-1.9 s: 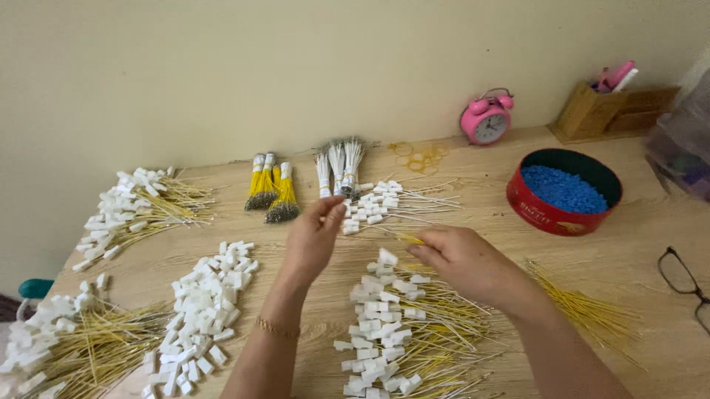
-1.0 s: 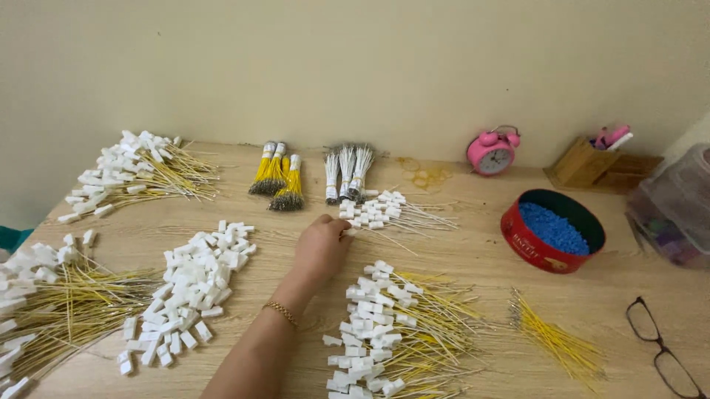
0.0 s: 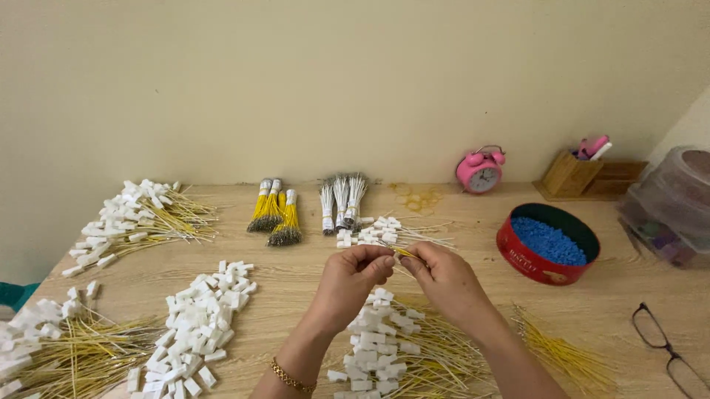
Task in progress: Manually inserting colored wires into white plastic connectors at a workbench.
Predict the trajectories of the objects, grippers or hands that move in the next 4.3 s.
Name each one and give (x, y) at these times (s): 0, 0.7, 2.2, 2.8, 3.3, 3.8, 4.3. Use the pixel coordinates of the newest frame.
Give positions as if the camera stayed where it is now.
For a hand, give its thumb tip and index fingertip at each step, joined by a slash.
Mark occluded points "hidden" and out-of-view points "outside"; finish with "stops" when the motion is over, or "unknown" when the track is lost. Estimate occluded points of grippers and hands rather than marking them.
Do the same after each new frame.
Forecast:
small bunch of yellow wires: (405, 253) (413, 258) (425, 258) (431, 255) (419, 262) (408, 281) (419, 257)
white connector with wire: (367, 253) (390, 258) (391, 264) (392, 264) (396, 266) (389, 292) (389, 292)
left hand: (389, 260)/(393, 258) (390, 263)/(395, 265) (375, 255)/(387, 255) (378, 254)/(389, 256) (382, 257)/(390, 260) (350, 241)/(350, 237) (352, 256)/(351, 247)
right hand: (403, 260)/(412, 267) (403, 267)/(404, 265) (413, 267)/(416, 262) (416, 264)/(415, 265) (412, 269)/(412, 261) (406, 289)/(418, 300) (412, 262)/(417, 269)

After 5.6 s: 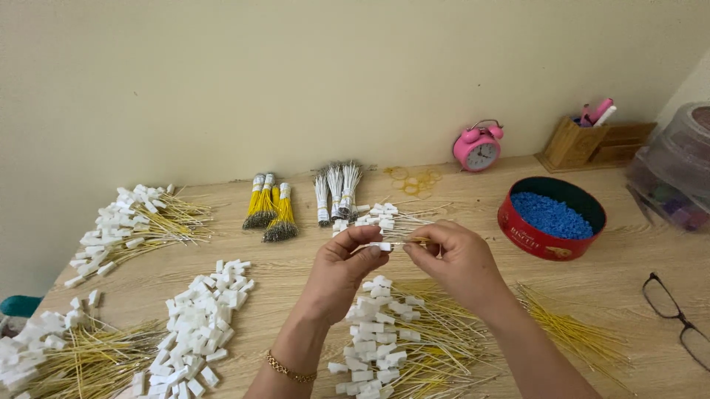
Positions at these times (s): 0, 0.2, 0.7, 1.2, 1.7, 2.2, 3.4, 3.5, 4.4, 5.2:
small bunch of yellow wires: (418, 241) (419, 242) (417, 246) (413, 248) (402, 274) (423, 235) (419, 240) (422, 241) (418, 243) (416, 249)
white connector with wire: (382, 246) (381, 247) (382, 248) (387, 253) (384, 280) (384, 280) hidden hidden hidden hidden
white connector with wire: hidden hidden hidden hidden hidden (339, 233) (380, 246) (380, 247) (384, 248) (386, 250)
left hand: (375, 249)/(377, 233) (374, 247)/(376, 233) (376, 250)/(376, 236) (383, 256)/(384, 241) (341, 232)/(344, 224) (340, 239)/(337, 232) (378, 246)/(380, 236) stops
right hand: (407, 250)/(408, 244) (407, 252)/(410, 250) (404, 254)/(406, 255) (405, 256)/(410, 254) (397, 280)/(419, 293) (421, 239)/(423, 241) (406, 246)/(409, 245) (408, 246)/(410, 244) (405, 250)/(407, 254) (402, 256)/(405, 250)

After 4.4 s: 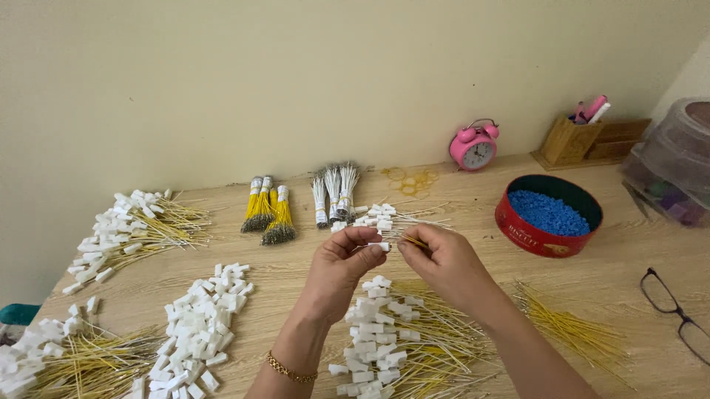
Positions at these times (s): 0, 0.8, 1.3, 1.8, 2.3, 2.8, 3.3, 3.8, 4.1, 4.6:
small bunch of yellow wires: (414, 241) (412, 246) (409, 247) (406, 240) (425, 219) (420, 243) (420, 236) (418, 246) (416, 245) (412, 242)
white connector with wire: (380, 246) (382, 248) (383, 253) (373, 256) (374, 268) (374, 268) (374, 268) hidden hidden hidden
white connector with wire: hidden hidden hidden hidden hidden (353, 237) (354, 220) (385, 243) stops
left hand: (377, 249)/(375, 236) (375, 248)/(375, 237) (377, 254)/(376, 244) (368, 256)/(369, 245) (344, 234)/(344, 226) (360, 239)/(351, 234) (351, 223)/(354, 216) (370, 241)/(379, 235) (372, 240)/(384, 237) (375, 237)/(383, 235)
right hand: (401, 248)/(403, 251) (398, 254)/(401, 248) (396, 254)/(407, 255) (403, 243)/(403, 247) (421, 222)/(431, 225) (402, 248)/(401, 248) (403, 243)/(404, 238) (407, 249)/(410, 242) stops

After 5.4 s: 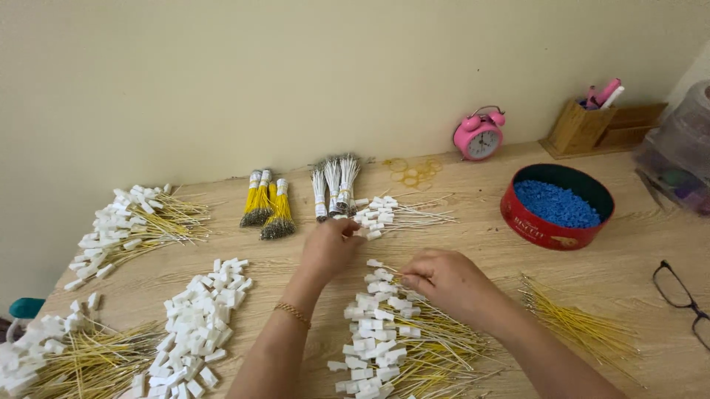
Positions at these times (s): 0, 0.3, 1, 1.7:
small bunch of yellow wires: (402, 275) (423, 234) (413, 235) (416, 245)
left hand: (363, 240)/(355, 230) (377, 242)/(367, 231) (364, 234)/(365, 225) (380, 245)/(383, 234)
right hand: (403, 280)/(402, 276) (420, 245)/(416, 235) (406, 240)/(407, 238) (405, 249)/(407, 241)

